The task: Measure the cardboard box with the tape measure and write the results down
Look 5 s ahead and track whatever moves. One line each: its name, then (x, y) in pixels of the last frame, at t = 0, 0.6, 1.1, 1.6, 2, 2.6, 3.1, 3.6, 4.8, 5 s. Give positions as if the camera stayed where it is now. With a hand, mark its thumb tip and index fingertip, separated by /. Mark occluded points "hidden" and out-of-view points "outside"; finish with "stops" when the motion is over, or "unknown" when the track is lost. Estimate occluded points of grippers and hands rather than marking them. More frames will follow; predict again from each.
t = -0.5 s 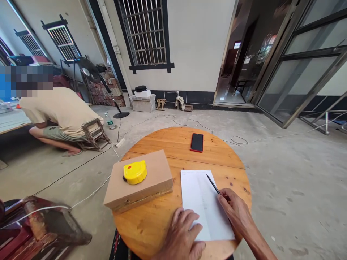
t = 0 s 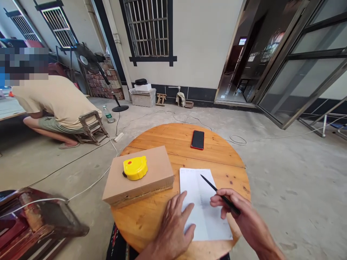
black pen: (220, 194) (225, 188) (220, 177) (226, 174) (206, 169) (203, 171) stops
left hand: (187, 225)/(193, 207) (193, 220)/(195, 205) (190, 210)/(193, 196) (191, 197)/(193, 196) (192, 197)/(193, 186) (192, 195)/(192, 183) (193, 195)/(195, 182) (193, 194)/(194, 180) (192, 194)/(194, 179) (192, 194)/(194, 183)
right hand: (230, 192)/(218, 193) (233, 186)/(223, 183) (223, 171)/(211, 172) (213, 167)/(213, 168) (194, 165)/(194, 170) (192, 168)/(190, 172) stops

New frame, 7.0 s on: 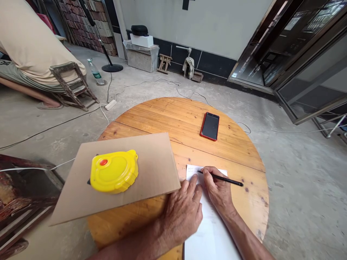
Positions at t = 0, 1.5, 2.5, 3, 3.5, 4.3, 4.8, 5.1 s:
black pen: (220, 178) (220, 179) (220, 178) (222, 179) (222, 178) (221, 178) (230, 178) (238, 176)
right hand: (205, 169)/(201, 172) (205, 171)/(201, 174) (205, 170)/(201, 174) (206, 170)/(202, 174) (206, 169)/(203, 173) (206, 170)/(202, 174) (213, 167)/(209, 170) (222, 164)/(219, 159)

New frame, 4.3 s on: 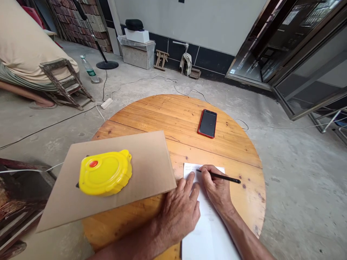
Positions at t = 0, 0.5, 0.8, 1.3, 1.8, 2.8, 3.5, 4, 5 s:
black pen: (219, 176) (228, 175) (237, 175) (218, 202) (229, 195) stops
smartphone in red case: (207, 123) (207, 123) (207, 123) (207, 123) (207, 123) (207, 123) (207, 123) (209, 120) (199, 133)
left hand: (196, 201)/(199, 186) (196, 201)/(199, 184) (195, 201)/(199, 184) (197, 211)/(199, 196) (185, 253)/(195, 222) (192, 232)/(202, 212) (196, 230)/(203, 212) (197, 232)/(201, 205) (204, 224)/(205, 198)
right hand: (203, 168)/(200, 172) (211, 165)/(206, 168) (219, 161)/(217, 157) (220, 191)/(208, 181) (231, 217)/(222, 200) (231, 207)/(226, 191) (223, 144)/(225, 139) (201, 130)/(212, 124) (195, 145)/(202, 136)

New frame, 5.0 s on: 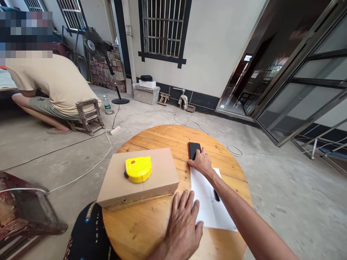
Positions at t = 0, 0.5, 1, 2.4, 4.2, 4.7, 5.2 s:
yellow tape measure: (138, 169) (138, 169) (138, 169) hidden hidden hidden (220, 200)
cardboard box: (139, 178) (139, 178) (139, 178) (149, 185) (144, 185) (144, 185) (159, 188)
left hand: (201, 223)/(200, 202) (201, 223)/(199, 200) (108, 245)/(105, 222) (101, 199)/(114, 181) unknown
right hand: (191, 161)/(196, 154) (211, 161)/(212, 154) (200, 186)/(197, 178) unknown

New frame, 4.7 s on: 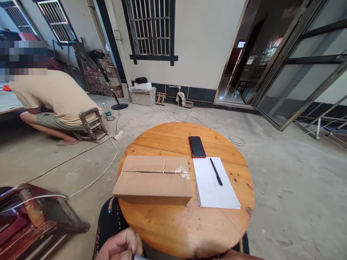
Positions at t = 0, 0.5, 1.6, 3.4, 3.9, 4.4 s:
yellow tape measure: hidden (216, 180) (205, 163) hidden hidden (209, 221)
cardboard box: (155, 179) (167, 180) (162, 179) (157, 176) (155, 177) (141, 168)

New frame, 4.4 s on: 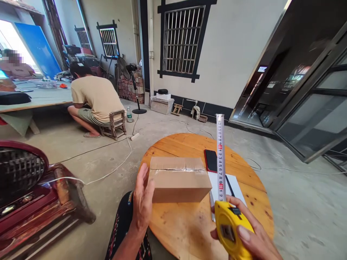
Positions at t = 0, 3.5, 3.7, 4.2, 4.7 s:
yellow tape measure: (233, 230) (183, 188) (171, 166) (171, 158) (171, 158)
cardboard box: (179, 179) (179, 179) (179, 179) (170, 167) (167, 164)
left hand: (150, 179)/(144, 165) (151, 192)/(150, 174) (151, 191)/(146, 177) (156, 183)/(148, 171) unknown
right hand: (235, 221)/(220, 200) (183, 205)/(174, 176) (175, 176)/(167, 157) (194, 165)/(192, 161) (238, 189)/(237, 191)

